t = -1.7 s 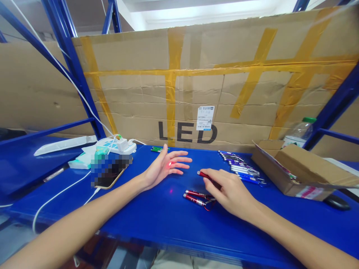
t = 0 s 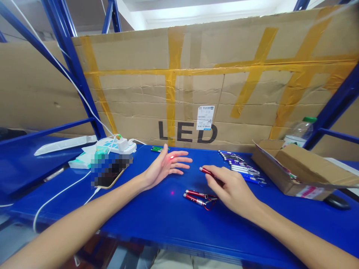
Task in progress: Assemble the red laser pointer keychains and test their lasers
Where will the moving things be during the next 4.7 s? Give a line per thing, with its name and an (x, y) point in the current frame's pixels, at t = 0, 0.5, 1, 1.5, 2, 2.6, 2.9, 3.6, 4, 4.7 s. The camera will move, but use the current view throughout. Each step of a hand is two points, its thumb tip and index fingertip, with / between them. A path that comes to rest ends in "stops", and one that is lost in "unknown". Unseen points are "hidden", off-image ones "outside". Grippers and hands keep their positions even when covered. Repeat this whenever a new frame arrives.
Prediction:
red laser pointer keychain: (208, 173) (202, 183) (200, 187) (204, 179) (201, 179) (203, 173) (203, 174) (201, 176) (201, 176) (196, 188)
left hand: (168, 142)/(189, 153) (168, 141)/(189, 154) (168, 142)/(189, 154) (169, 141)/(189, 153) (168, 141)/(189, 153) (168, 141)/(189, 153) (168, 141)/(189, 153) (169, 142)/(190, 154) (168, 141)/(189, 154) (184, 165)/(186, 162)
right hand: (208, 175)/(200, 171) (203, 185)/(195, 185) (201, 189)/(194, 190) (204, 180)/(197, 177) (201, 182)/(195, 181) (204, 177)/(196, 173) (204, 179)/(196, 174) (203, 180)/(194, 175) (202, 180)/(193, 174) (199, 189)/(193, 189)

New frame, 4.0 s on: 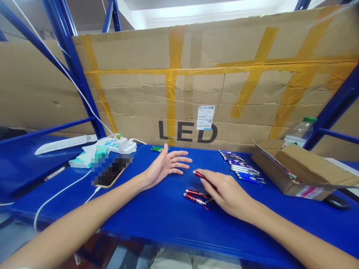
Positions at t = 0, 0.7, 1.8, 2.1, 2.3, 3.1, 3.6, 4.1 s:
red laser pointer keychain: (201, 176) (196, 188) (186, 176) (173, 163) (163, 159) (160, 153) stops
pair of red laser pointer keychains: (196, 197) (196, 197) (188, 181) (174, 166) (164, 161) (161, 156) stops
left hand: (168, 141)/(189, 153) (184, 164)/(186, 162) (184, 182)/(186, 175) (170, 166)/(170, 163) (157, 160)/(159, 158) (155, 154)/(159, 152) (156, 154)/(156, 152) (159, 153)/(159, 150)
right hand: (202, 179)/(193, 173) (198, 188)/(193, 189) (209, 174)/(205, 175) (209, 175)/(205, 175) (209, 174)/(205, 175) (208, 175)/(205, 176) (213, 173)/(211, 173) (242, 174)/(233, 169)

